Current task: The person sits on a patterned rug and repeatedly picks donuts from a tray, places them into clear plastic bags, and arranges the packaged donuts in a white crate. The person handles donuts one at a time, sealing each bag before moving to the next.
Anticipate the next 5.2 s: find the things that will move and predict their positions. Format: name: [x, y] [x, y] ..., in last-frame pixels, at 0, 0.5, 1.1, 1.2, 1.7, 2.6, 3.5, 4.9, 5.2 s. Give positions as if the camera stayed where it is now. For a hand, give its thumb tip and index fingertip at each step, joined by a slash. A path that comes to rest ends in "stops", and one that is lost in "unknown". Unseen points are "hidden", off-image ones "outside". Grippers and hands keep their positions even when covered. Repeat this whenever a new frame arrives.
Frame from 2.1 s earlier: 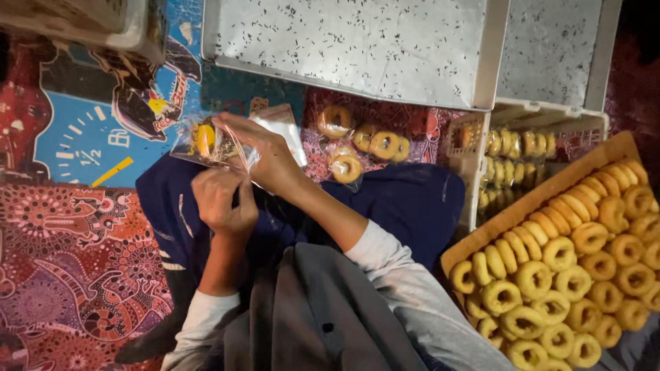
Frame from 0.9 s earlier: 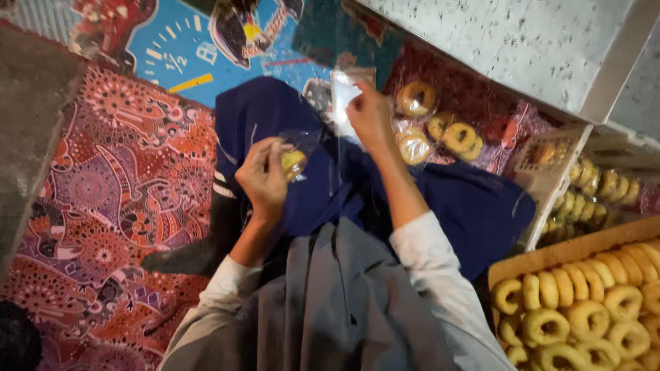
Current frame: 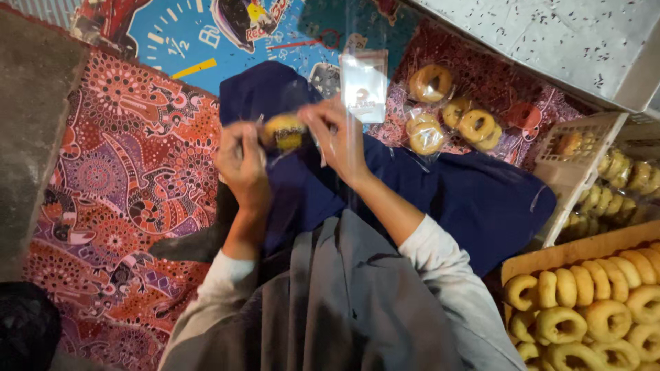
sprinkled donut in clear bag: [284, 133] [302, 126] [426, 67] [422, 69] [443, 85] hidden hidden hidden hidden
bagged donut: [430, 83] [430, 83] [430, 83] [430, 83] [430, 83] hidden [440, 131] hidden hidden
bagged donut: [425, 136] [425, 136] [425, 136] [425, 136] [425, 136] [425, 136] hidden [438, 132] [430, 132]
left hand: [252, 129]/[258, 132] [281, 134]/[278, 149] [415, 63]/[401, 61] [421, 71]/[406, 72] [438, 98]/[458, 67] [417, 82]/[419, 44] [433, 76]/[456, 113] [416, 144]/[439, 123] [429, 145]/[442, 111]
right hand: [308, 117]/[305, 115] [325, 138]/[327, 142] [442, 63]/[447, 70] [434, 66]/[444, 67] [470, 76]/[446, 84] [520, 123]/[532, 107] [446, 159]/[473, 100] [513, 125]/[521, 105] [456, 109]/[477, 83]

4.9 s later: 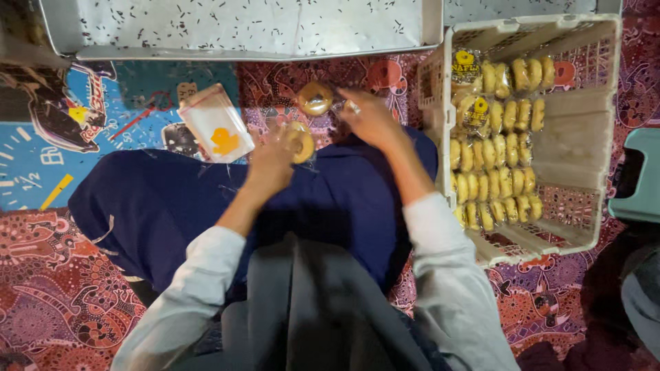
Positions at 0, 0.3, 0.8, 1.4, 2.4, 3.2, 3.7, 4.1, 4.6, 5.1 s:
bagged donut: [297, 143] [287, 148] [277, 156] [285, 149] [304, 130] [303, 121] [291, 130] [289, 137] [293, 127] [290, 129]
bagged donut: [315, 98] [304, 112] [280, 154] [351, 109] hidden hidden hidden hidden hidden hidden
bagged donut: [343, 111] [343, 111] [343, 111] [343, 111] [343, 111] [356, 96] [302, 140] [301, 152] [296, 151] [285, 138]
left hand: [282, 163]/[291, 136] [290, 161]/[286, 125] [253, 136]/[279, 131] [265, 140]/[285, 129] [300, 141]/[298, 137] [300, 128]/[296, 108] [302, 151]/[294, 114] [294, 152]/[289, 116] [283, 124]/[290, 110] [275, 128]/[287, 112]
right hand: [354, 110]/[350, 88] [309, 113]/[316, 81] [308, 153]/[276, 134] [335, 130]/[353, 92] [484, 120]/[504, 106] [352, 104]/[360, 84] [315, 108]/[310, 103] [325, 124]/[324, 121] [300, 156]/[310, 128] [327, 137]/[328, 125]

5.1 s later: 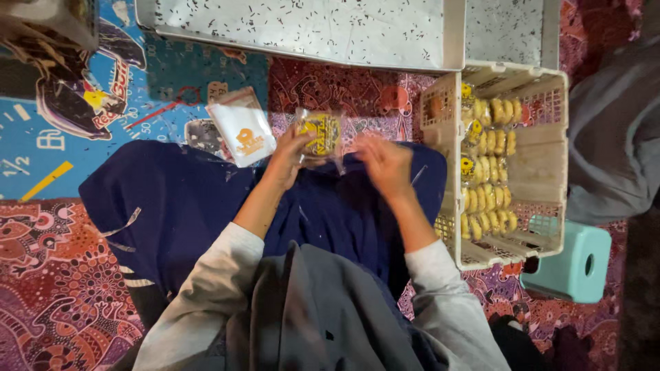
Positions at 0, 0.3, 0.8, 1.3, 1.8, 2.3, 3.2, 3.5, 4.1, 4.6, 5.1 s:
bagged donut: [318, 137] [321, 149] [494, 195] hidden hidden hidden hidden hidden hidden hidden hidden
bagged donut: [320, 143] [323, 154] [496, 198] hidden hidden hidden hidden hidden hidden hidden hidden
chocolate sprinkle donut: hidden hidden hidden hidden hidden outside outside outside [205, 60] [193, 66] [173, 226]
clear plastic bag with yellow logo: hidden hidden hidden hidden hidden [233, 104] [188, 46] [133, 45] [127, 51] [183, 60] [165, 213]
left hand: [314, 134]/[316, 122] [315, 137]/[312, 128] [262, 123]/[244, 108] [239, 125]/[226, 108] [223, 110]/[218, 103] [242, 106]/[239, 97] [173, 36]/[161, 29] [85, 41]/[117, 35] [87, 58]/[109, 30] [235, 135]/[185, 94] [145, 194]/[157, 182]
right hand: [364, 143]/[363, 134] [330, 175]/[342, 115] [473, 193]/[517, 183] [481, 122]/[485, 118] [394, 117]/[406, 96] [257, 94]/[269, 85] [256, 53]/[251, 50] outside [213, 78]/[208, 37] [212, 103]/[213, 55] [168, 209]/[181, 205]

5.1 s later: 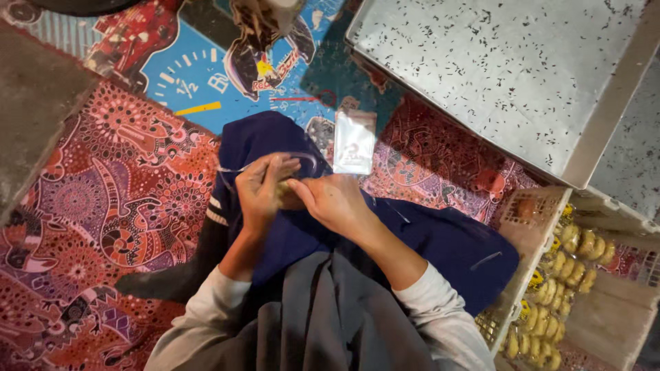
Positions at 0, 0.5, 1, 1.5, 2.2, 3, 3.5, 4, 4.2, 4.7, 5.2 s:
chocolate sprinkle donut: [289, 193] [297, 186] [294, 189] [303, 165] [389, 173] stops
clear plastic bag with yellow logo: [290, 180] [301, 174] [294, 182] [302, 165] [389, 173] stops
chocolate sprinkle donut: hidden hidden hidden hidden hidden hidden outside [483, 14] [388, 79] [348, 95] [295, 174]
clear plastic bag with yellow logo: hidden hidden hidden hidden [356, 117] [369, 109] [338, 92] [337, 80] [340, 86] [342, 96] [297, 166]
left hand: [278, 160]/[288, 156] [281, 169]/[287, 161] [270, 162]/[283, 160] [294, 168]/[290, 176] [361, 129]/[367, 120] [362, 107]/[354, 87] [328, 75]/[339, 82] [313, 72]/[336, 72] [310, 72]/[336, 67] [356, 140]/[337, 104] [286, 160]/[292, 157]
right hand: [294, 179]/[301, 181] [338, 142]/[337, 123] [313, 170]/[299, 166] [330, 169]/[331, 168] [375, 125]/[378, 121] [370, 137]/[369, 119] outside [494, 32]/[506, 21] [378, 102]/[393, 80] [347, 123]/[357, 92] [302, 166]/[299, 161]

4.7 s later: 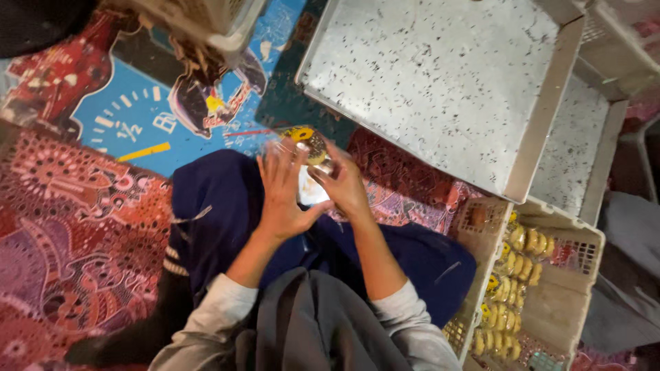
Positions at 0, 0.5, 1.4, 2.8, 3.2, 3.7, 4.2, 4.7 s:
chocolate sprinkle donut: [306, 146] [258, 238] [258, 242] hidden hidden [364, 205] stops
clear plastic bag with yellow logo: [300, 146] [259, 227] [258, 235] hidden hidden [364, 205] stops
chocolate sprinkle donut: outside outside outside outside outside outside outside [304, 135]
clear plastic bag with yellow logo: hidden hidden hidden [319, 172] [341, 148] [282, 131] [270, 121] [285, 125]
left hand: [319, 192]/[296, 158] [247, 219]/[252, 215] [229, 222]/[244, 213] [317, 171]/[312, 147] [338, 186]/[334, 174] [253, 110]/[268, 111] [243, 114]/[261, 106] [245, 118]/[265, 97]
right hand: [308, 169]/[316, 137] [264, 231]/[261, 224] [277, 224]/[268, 218] [330, 176]/[330, 165] [339, 183]/[347, 157] [434, 8]/outside [412, 24]/outside [303, 154]/[315, 122]

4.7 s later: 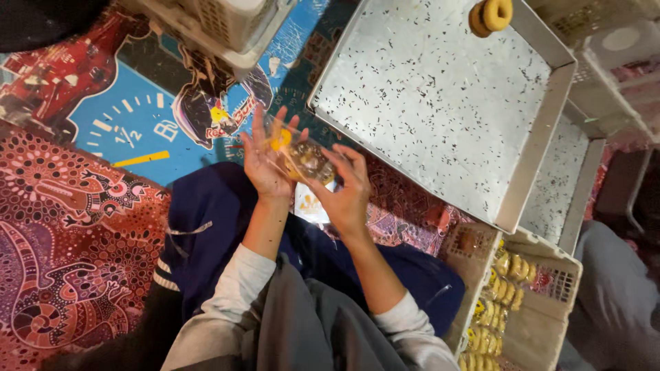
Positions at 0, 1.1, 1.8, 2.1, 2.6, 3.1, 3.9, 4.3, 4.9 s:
chocolate sprinkle donut: [310, 163] [254, 280] [259, 255] [263, 253] [303, 220] [348, 221] stops
clear plastic bag with yellow logo: [289, 147] [255, 265] [259, 247] [263, 248] [303, 220] [348, 221] stops
small stack of donuts: [491, 15] hidden hidden hidden hidden hidden hidden hidden [473, 37]
clear plastic bag with yellow logo: hidden hidden hidden hidden hidden hidden [353, 176] [294, 149] [279, 142]
left hand: [248, 139]/[270, 118] [239, 248]/[247, 245] [236, 254]/[231, 240] [231, 244]/[237, 243] [293, 228]/[289, 230] [311, 191]/[313, 185] [340, 207]/[339, 195] [279, 133]/[276, 128] [255, 122]/[261, 121]
right hand: [307, 179]/[322, 149] [256, 268]/[253, 260] [274, 256]/[267, 235] [282, 230]/[272, 231] [318, 210]/[328, 197] [369, 193]/[377, 185] [343, 198]/[355, 173] [438, 88]/[438, 85] [448, 59]/[482, 33]

